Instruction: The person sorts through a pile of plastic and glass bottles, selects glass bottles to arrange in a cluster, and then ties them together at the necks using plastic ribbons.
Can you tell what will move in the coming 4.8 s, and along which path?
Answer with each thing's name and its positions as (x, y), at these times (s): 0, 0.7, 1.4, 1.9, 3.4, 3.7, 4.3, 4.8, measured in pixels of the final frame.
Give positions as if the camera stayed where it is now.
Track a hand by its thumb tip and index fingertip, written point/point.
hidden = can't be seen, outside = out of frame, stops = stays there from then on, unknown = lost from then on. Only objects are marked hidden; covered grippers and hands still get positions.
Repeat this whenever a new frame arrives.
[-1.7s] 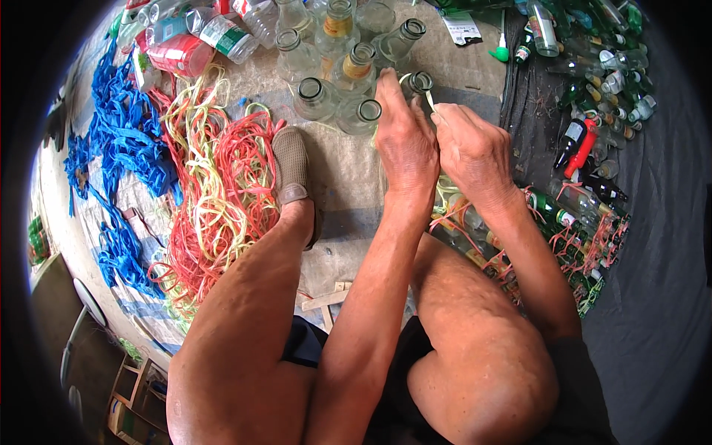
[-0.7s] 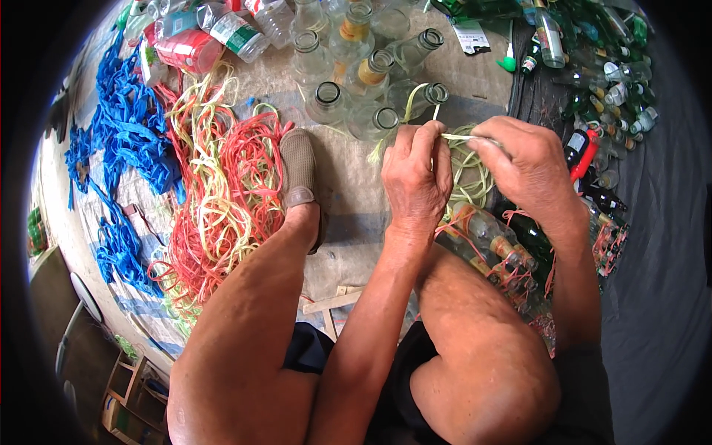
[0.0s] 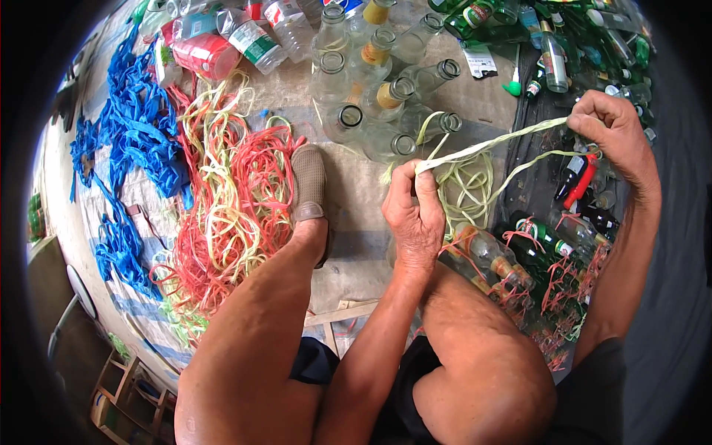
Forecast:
pale yellow-green plastic ribbon: (478, 148) (362, 93) (332, 96) (330, 76) (334, 92) (334, 94) (335, 117) (427, 146)
left hand: (421, 171)/(424, 169) (388, 169)/(404, 174) (365, 163)/(384, 172) (363, 157)/(382, 166) (362, 152)/(379, 163) (362, 151)/(380, 160) (361, 150)/(380, 159) (433, 172)/(413, 142)
right hand: (572, 121)/(577, 127) (354, 3)/(362, 1) (316, 28)/(325, 10) outside outside outside/(404, 0) (451, 43)/(447, 48) (472, 106)/(465, 107)

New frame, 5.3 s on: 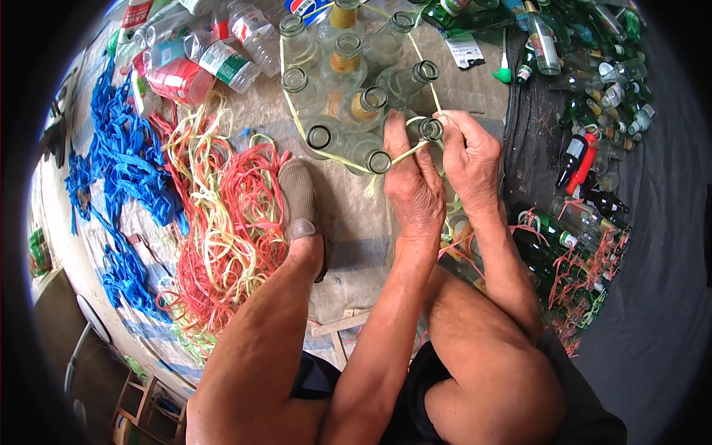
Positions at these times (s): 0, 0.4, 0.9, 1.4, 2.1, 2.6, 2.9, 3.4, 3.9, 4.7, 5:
left hand: (419, 140)/(398, 115) (418, 143)/(396, 117) (416, 140)/(397, 115) (428, 147)/(404, 117) (419, 139)/(414, 121) (420, 139)/(401, 109) (421, 142)/(402, 113) (420, 143)/(400, 117) (419, 175)/(411, 158) (408, 162)/(407, 161) (395, 166)/(395, 170)
right hand: (443, 120)/(442, 115) (439, 133)/(439, 126) (437, 150)/(443, 154) (435, 175)/(442, 172) (405, 125)/(412, 118) (407, 105)/(420, 97) (417, 101)/(433, 93) (448, 119)/(456, 126) (443, 169)/(439, 178) (438, 249)/(433, 244) (458, 187)/(443, 177)

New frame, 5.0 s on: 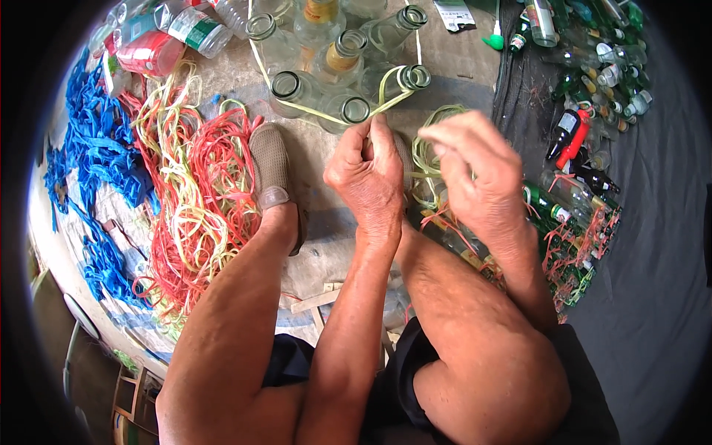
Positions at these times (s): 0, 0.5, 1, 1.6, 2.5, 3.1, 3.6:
pale yellow-green plastic ribbon: (392, 102) (384, 115) (385, 102) (385, 85) (385, 81) (379, 79) (382, 93)
left hand: (378, 124)/(378, 129) (375, 126)/(376, 131) (379, 122)/(384, 133) (385, 114)/(401, 120) (392, 114)/(409, 118) (393, 111)/(410, 116) (395, 107)/(417, 129)
right hand: (449, 147)/(433, 134) (392, 106)/(389, 101) (393, 92)/(383, 88) (400, 52)/(402, 41) (413, 71)/(380, 30) (392, 58)/(347, 25) (373, 50)/(339, 30)

